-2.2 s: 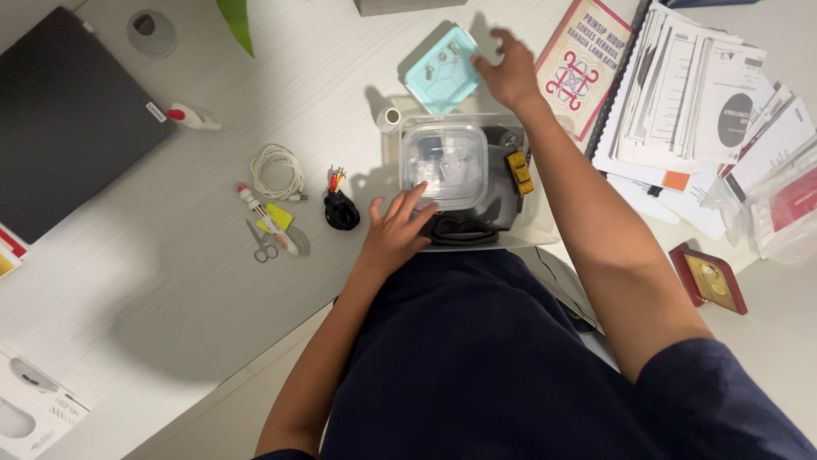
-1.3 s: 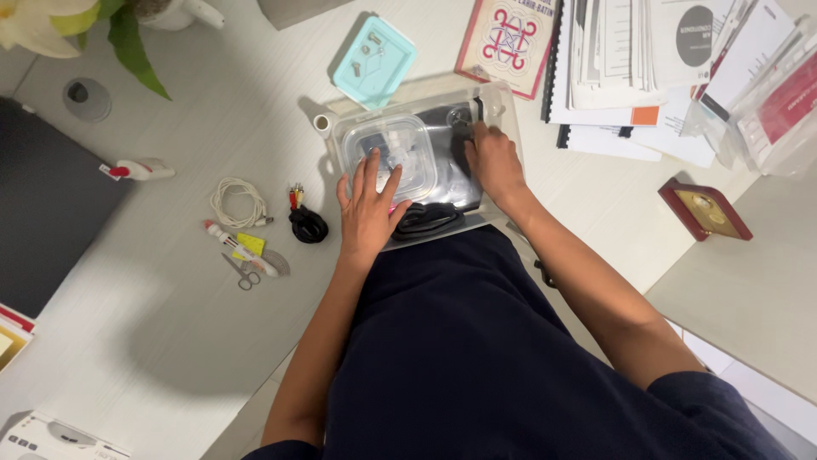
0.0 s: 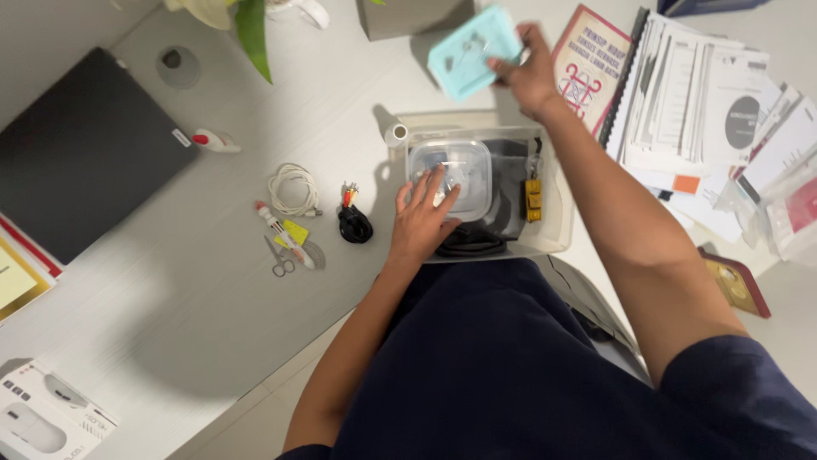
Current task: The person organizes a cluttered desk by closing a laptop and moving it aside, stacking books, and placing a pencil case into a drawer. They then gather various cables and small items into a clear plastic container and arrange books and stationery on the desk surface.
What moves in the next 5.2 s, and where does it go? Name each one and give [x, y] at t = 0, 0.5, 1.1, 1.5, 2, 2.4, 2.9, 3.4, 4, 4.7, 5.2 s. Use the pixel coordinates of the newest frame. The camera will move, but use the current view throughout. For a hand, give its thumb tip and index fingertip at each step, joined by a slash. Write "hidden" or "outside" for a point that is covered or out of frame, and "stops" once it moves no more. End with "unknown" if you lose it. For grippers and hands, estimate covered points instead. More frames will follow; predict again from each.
light blue plastic tray: [475, 52] [555, 183] [499, 181] [513, 170] stops
yellow toy car: [532, 199] [532, 199] [532, 199] [549, 184] [536, 210] stops
bundled black RCA cable: [354, 221] [354, 221] [354, 221] [354, 221] [354, 221] [347, 219] [365, 222] [421, 221] [538, 209] [520, 171] [505, 169]
coiled thick black cable: [470, 243] [470, 243] [470, 243] [470, 243] [470, 237] [466, 236] [461, 237] [456, 236] [447, 234] stops
left hand: [459, 222]/[457, 187] [457, 222]/[455, 189] [454, 226]/[452, 192] [435, 229]/[427, 199] [435, 231]/[422, 198] [368, 232]/[348, 209] [382, 234]/[362, 204] [436, 247]/[417, 202] [440, 239]/[421, 199] [363, 217]/[344, 199] [311, 209]/[291, 192]
right hand: [489, 58]/[509, 35] [572, 179]/[571, 146] [515, 170]/[511, 141] [537, 189]/[543, 168] [479, 238]/[481, 223] [473, 248]/[471, 237] [459, 255]/[458, 243] [475, 241]/[473, 228] [542, 221]/[538, 197] [522, 186]/[549, 158] [508, 216]/[532, 162]

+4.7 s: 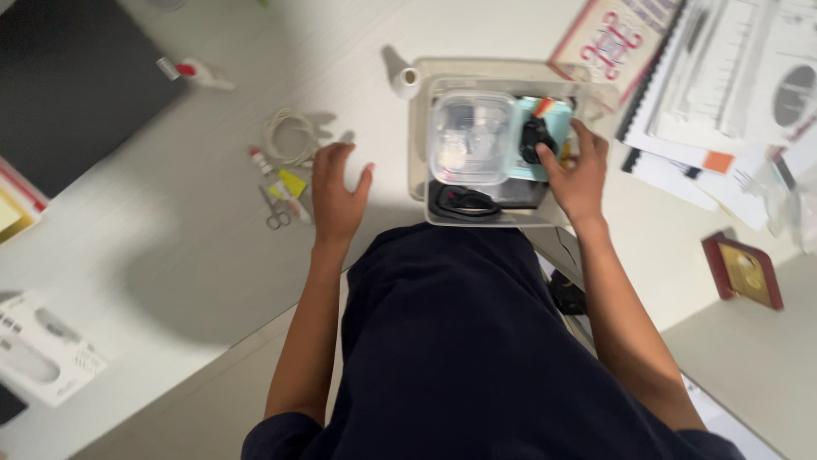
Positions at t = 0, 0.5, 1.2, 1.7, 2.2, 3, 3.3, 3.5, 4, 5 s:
coiled white cable: [290, 135] [286, 132] [405, 151] [510, 197] [484, 194] [476, 200] [474, 202] [499, 186] [533, 180] [533, 180]
large clear plastic bin: [504, 146] [504, 146] [504, 146] [504, 146] [504, 146] [504, 146] [504, 146] [504, 146] [520, 142] [527, 141]
white multicolor pen: [278, 184] [278, 184] [278, 184] [278, 184] [238, 171] [201, 186] [208, 197] [250, 200] stops
left hand: [371, 167]/[352, 145] [313, 157]/[293, 137] [424, 201]/[418, 173] [447, 214]/[444, 195] [271, 183]/[262, 171] [217, 211]/[202, 206] [228, 207]/[209, 205] [326, 183]/[317, 180] [447, 152]/[438, 137] [457, 132]/[447, 130]
right hand: [541, 149]/[573, 121] [521, 181]/[554, 124] [476, 192]/[478, 159] [540, 205]/[521, 182] [501, 185]/[503, 175] [435, 191]/[434, 184] [454, 193]/[454, 186] [521, 179]/[522, 173] [601, 193]/[611, 176] [605, 171]/[616, 154]

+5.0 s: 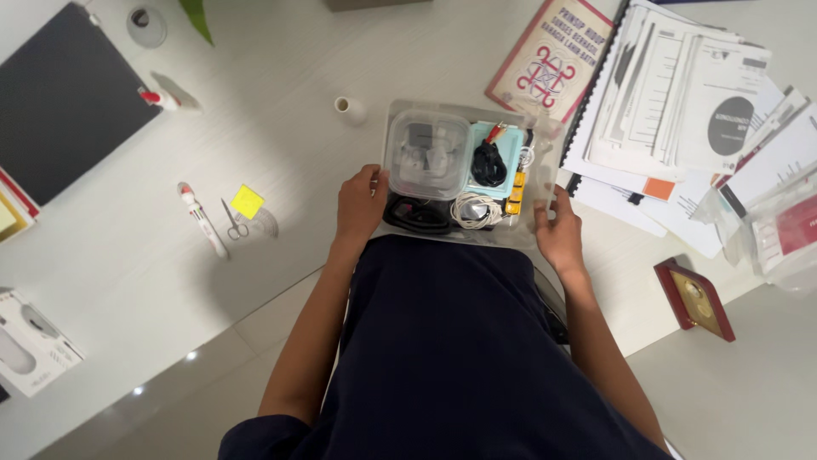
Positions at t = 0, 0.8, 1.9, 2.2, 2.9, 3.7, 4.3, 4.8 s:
coiled thick black cable: [419, 215] [419, 215] [419, 215] [419, 215] [425, 240] [419, 227] stops
small white vase: [349, 109] [331, 115] [529, 232] [514, 221] [499, 228] stops
left hand: [387, 172]/[381, 170] [336, 127]/[320, 110] [497, 255]/[479, 226] [496, 249]/[467, 220] [418, 236]/[412, 230] [402, 209]/[392, 180] [396, 206]/[384, 168] [392, 188]/[382, 177]
right hand: [539, 203]/[552, 185] [538, 194]/[556, 173] [528, 236]/[544, 221] [519, 236]/[528, 221] [499, 223]/[511, 204] [456, 204]/[465, 186] [488, 190]/[504, 166] [509, 186]/[525, 167]

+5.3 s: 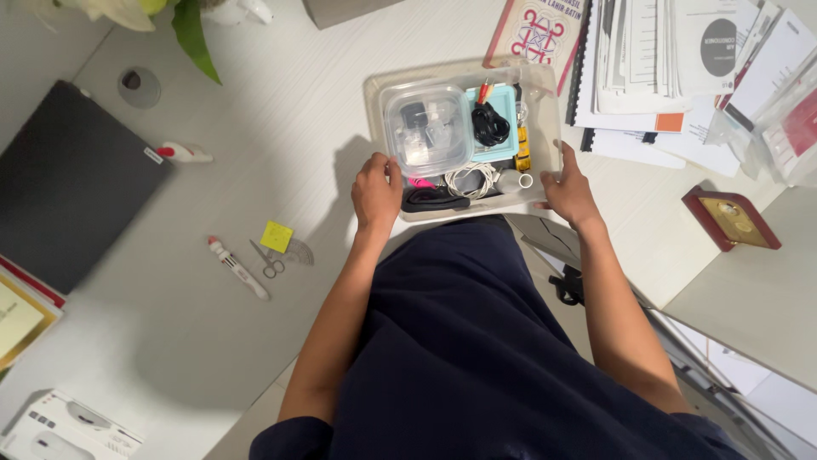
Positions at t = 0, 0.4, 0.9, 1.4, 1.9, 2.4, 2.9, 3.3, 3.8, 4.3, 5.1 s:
large clear plastic bin: [463, 141] [461, 137] [472, 134] [453, 143] [414, 137] [395, 130] [399, 83] outside outside outside outside
left hand: [392, 160]/[388, 168] [392, 155]/[387, 165] [399, 150]/[397, 165] [404, 217]/[381, 206] [355, 204]/[326, 198] [335, 177]/[326, 173] [335, 134]/[339, 142] outside outside outside outside
right hand: [543, 175]/[557, 141] [551, 186]/[556, 150] [558, 185]/[565, 145] [543, 172]/[540, 137] [498, 168]/[504, 134] [462, 173]/[489, 154] [474, 132]/[499, 101] outside outside outside outside

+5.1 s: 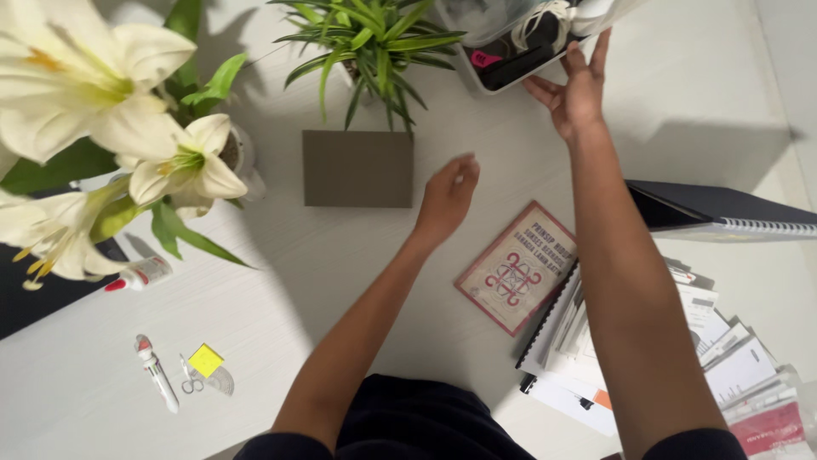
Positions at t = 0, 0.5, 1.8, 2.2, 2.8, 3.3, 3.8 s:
large clear plastic bin: [530, 26] [532, 7] hidden hidden hidden hidden hidden
yellow sticky note pad: [206, 360] [206, 360] [206, 360] [228, 381] [201, 426] [196, 435] outside
left hand: [475, 169]/[473, 158] [380, 267]/[383, 257] [193, 441]/[185, 436] [180, 445]/[176, 438] [190, 433]/[197, 421] [181, 449]/[187, 432] [162, 448]/[166, 451]
right hand: [576, 49]/[606, 31] [492, 170]/[495, 152] [242, 391]/[249, 373] [229, 385]/[238, 373] [208, 435]/[212, 424] [204, 448]/[206, 436] outside

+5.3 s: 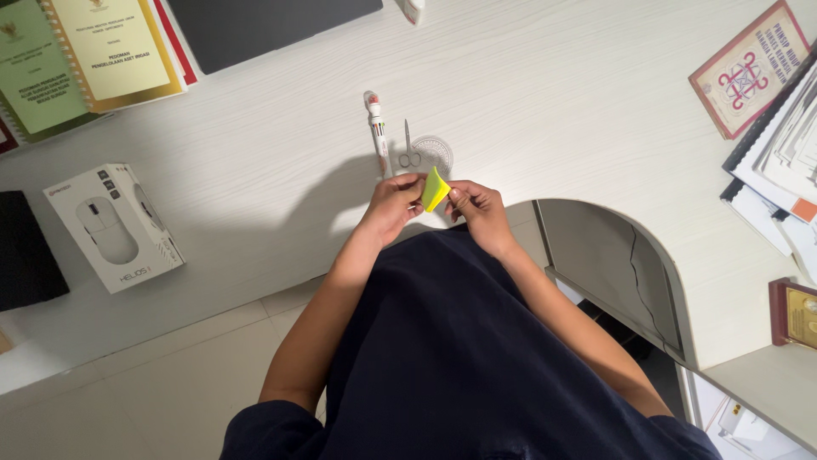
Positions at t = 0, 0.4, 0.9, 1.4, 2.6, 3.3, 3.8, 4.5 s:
white multicolor pen: [378, 134] [378, 134] [374, 131] [380, 148] [430, 187] stops
yellow sticky note pad: [434, 190] [428, 198] [458, 111] [454, 149] stops
white glue bottle with red cap: [412, 9] [412, 9] [412, 9] [412, 9] [408, 72] [483, 218] [470, 229] [470, 229]
left hand: [422, 183]/[431, 182] [416, 191]/[421, 172] [392, 157]/[380, 148] [386, 173]/[377, 168] [401, 67]/[392, 57] [467, 220]/[467, 205] [463, 241]/[451, 190] [624, 455]/outside
right hand: [453, 190]/[440, 188] [442, 201]/[435, 194] [471, 120]/[478, 111] [437, 203]/[438, 170] [567, 272]/[574, 255] [489, 231]/[492, 205] [502, 235]/[506, 213] [596, 262]/[603, 246]

